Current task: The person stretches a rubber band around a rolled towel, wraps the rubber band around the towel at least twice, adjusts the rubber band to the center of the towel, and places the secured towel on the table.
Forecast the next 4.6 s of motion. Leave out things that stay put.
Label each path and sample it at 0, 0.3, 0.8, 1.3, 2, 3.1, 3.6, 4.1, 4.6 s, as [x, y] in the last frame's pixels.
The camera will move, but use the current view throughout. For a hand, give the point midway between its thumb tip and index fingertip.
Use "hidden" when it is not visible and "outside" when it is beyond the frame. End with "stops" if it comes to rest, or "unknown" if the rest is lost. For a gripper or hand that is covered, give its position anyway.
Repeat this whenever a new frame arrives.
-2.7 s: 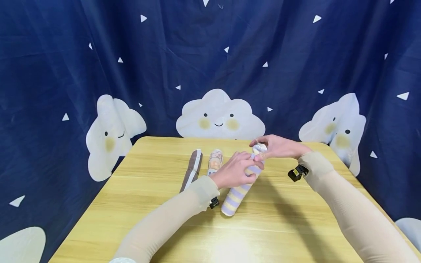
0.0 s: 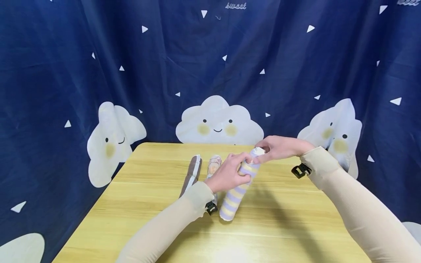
purple and yellow striped rolled towel: [241, 185] [240, 179] [240, 181] [244, 178] [240, 174] [242, 167] [246, 165] [238, 171] [233, 168]
thin rubber band: [255, 159] [253, 153] [254, 155] [254, 151] [252, 152] [266, 137] [267, 140] [252, 146] hidden
left hand: [250, 171] [243, 164] [248, 160] [251, 160] [248, 157] [250, 154] [249, 147] [249, 154] [249, 162]
right hand: [256, 162] [260, 158] [256, 163] [254, 159] [254, 160] [269, 125] [270, 132] [251, 143] [242, 146]

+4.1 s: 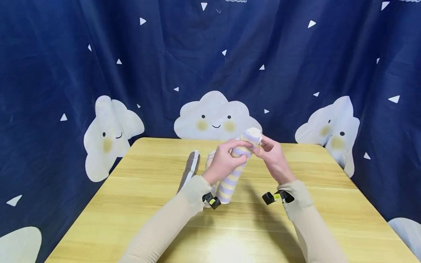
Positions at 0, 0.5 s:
right hand: [250, 140] [241, 143]

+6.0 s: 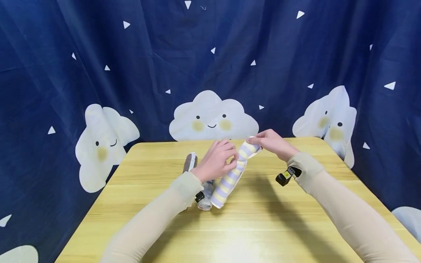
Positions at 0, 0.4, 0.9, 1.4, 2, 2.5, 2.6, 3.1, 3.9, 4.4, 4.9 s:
purple and yellow striped rolled towel: [234, 173] [232, 172] [232, 173] [234, 173] [231, 161] [233, 158] [234, 156] [238, 161] [232, 155] [235, 163] [257, 172]
thin rubber band: hidden hidden hidden hidden hidden hidden hidden hidden [235, 152] [238, 156] [255, 156]
left hand: [233, 161] [231, 160] [230, 162] [235, 161] [236, 153] [236, 149] [236, 148] [240, 159] [228, 153] [233, 150] [245, 153]
right hand: [248, 144] [246, 143] [243, 144] [244, 144] [244, 139] [244, 140] [244, 139] [249, 134] [250, 133] [250, 130] [253, 130]

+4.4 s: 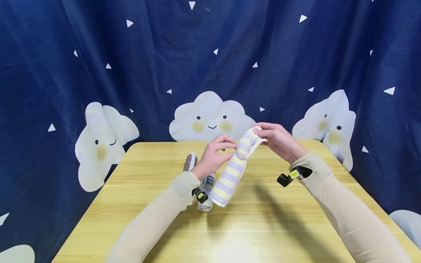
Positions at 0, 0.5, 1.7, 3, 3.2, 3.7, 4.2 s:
purple and yellow striped rolled towel: [237, 164] [260, 173] [268, 171] [255, 174] [248, 175] [245, 175] [243, 172]
thin rubber band: [241, 157] [258, 157] [264, 153] [254, 166] [248, 170] [247, 169] [244, 166]
left hand: [236, 151] [248, 154] [256, 150] [241, 179] [239, 174] [244, 169] [240, 166]
right hand: [252, 131] [256, 131] [256, 130] [269, 137] [265, 139] [252, 140] [250, 135]

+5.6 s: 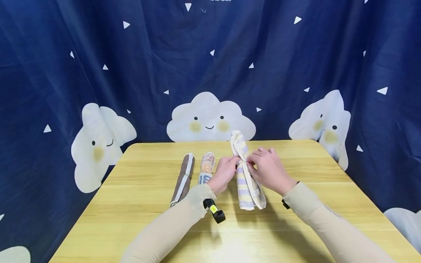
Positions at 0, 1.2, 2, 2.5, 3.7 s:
purple and yellow striped rolled towel: [245, 172] [246, 170] [244, 170] [242, 175] [234, 181]
thin rubber band: [243, 162] [244, 163] [245, 167] [242, 169] [233, 175]
left hand: [241, 162] [242, 159] [241, 160] [237, 164] [229, 168]

